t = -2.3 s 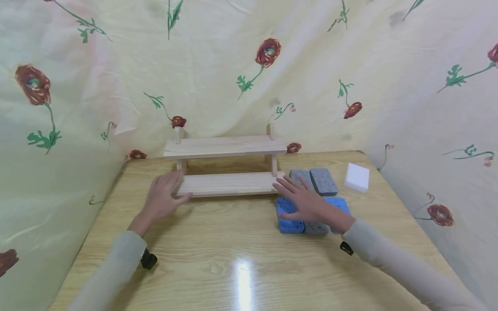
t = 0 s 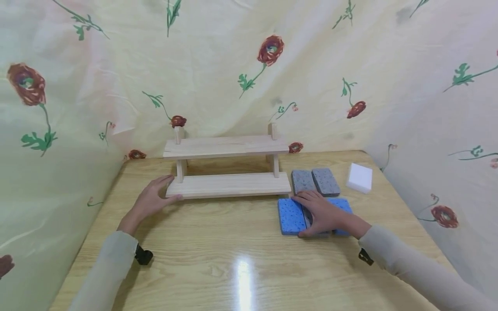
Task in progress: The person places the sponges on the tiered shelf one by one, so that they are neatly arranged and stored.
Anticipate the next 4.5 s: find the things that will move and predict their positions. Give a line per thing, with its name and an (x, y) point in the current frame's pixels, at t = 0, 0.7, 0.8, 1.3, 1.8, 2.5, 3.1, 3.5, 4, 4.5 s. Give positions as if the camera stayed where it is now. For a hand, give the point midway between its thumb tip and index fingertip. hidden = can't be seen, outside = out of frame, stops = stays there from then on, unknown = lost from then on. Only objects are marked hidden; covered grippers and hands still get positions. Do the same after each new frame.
blue sponge: (292, 216) (291, 218) (290, 218) (283, 215) (274, 193) (250, 165) (229, 148) (219, 147) (207, 144) (199, 141)
left hand: (185, 186) (185, 187) (185, 187) (185, 188) (185, 188) (185, 188) (185, 189) (186, 197) (186, 196) (185, 191)
right hand: (302, 215) (303, 215) (302, 215) (295, 212) (287, 192) (263, 165) (242, 148) (233, 146) (220, 142) (212, 140)

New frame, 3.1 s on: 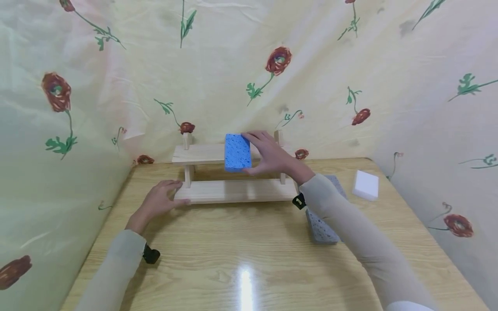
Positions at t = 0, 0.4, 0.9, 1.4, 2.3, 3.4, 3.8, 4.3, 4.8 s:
blue sponge: (238, 152) (229, 151) (217, 148) (209, 146) (202, 151) stops
right hand: (251, 152) (242, 150) (229, 146) (221, 145) (213, 149) (214, 150) (215, 150) (217, 150) (228, 154)

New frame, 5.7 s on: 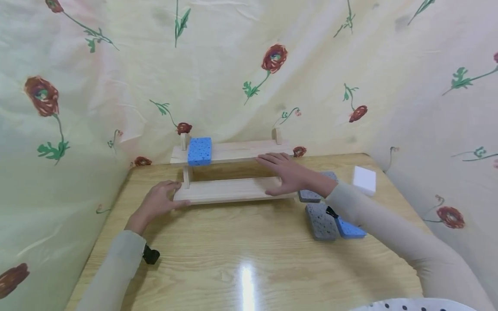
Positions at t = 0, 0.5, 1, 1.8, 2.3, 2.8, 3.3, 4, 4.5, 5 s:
gray speckled sponge: (309, 194) (309, 194) (309, 194) (309, 194) (310, 187) (311, 186) (310, 186) (308, 187) (306, 183) (307, 177)
right hand: (269, 175) (297, 185) (317, 184) (324, 184) (322, 185) (322, 185) (321, 185) (320, 185) (320, 181) (323, 177)

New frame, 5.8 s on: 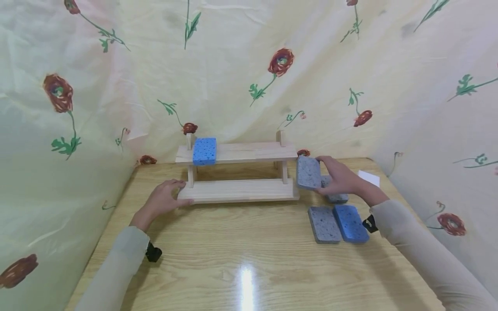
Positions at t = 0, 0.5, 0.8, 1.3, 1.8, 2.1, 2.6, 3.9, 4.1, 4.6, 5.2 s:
gray speckled sponge: (309, 173) (309, 172) (305, 168) (294, 163) (281, 160) (275, 159) (265, 156) (243, 149) (241, 149) (238, 149) (235, 149)
right hand: (324, 174) (324, 173) (321, 169) (308, 164) (296, 161) (290, 160) (280, 157) (257, 151) (255, 150) (252, 150) (249, 149)

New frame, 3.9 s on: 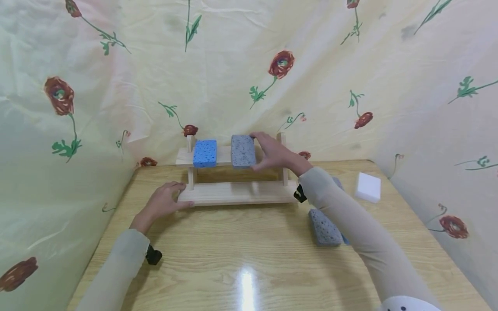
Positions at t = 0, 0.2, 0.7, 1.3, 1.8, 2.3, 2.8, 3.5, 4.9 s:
gray speckled sponge: (244, 151) (242, 151) (239, 151) (236, 151) stops
right hand: (257, 153) (256, 152) (252, 152) (249, 151) (248, 151) (247, 150) (247, 149) (247, 150) (258, 157)

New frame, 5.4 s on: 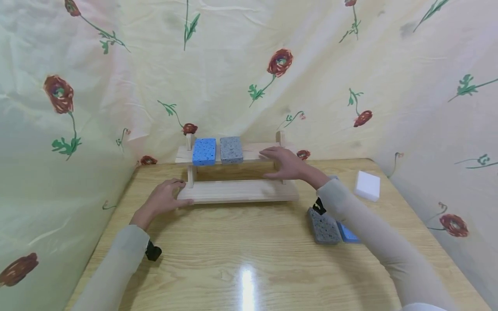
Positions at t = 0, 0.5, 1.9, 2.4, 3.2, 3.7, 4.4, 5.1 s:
right hand: (270, 164) (296, 168) (338, 184) stops

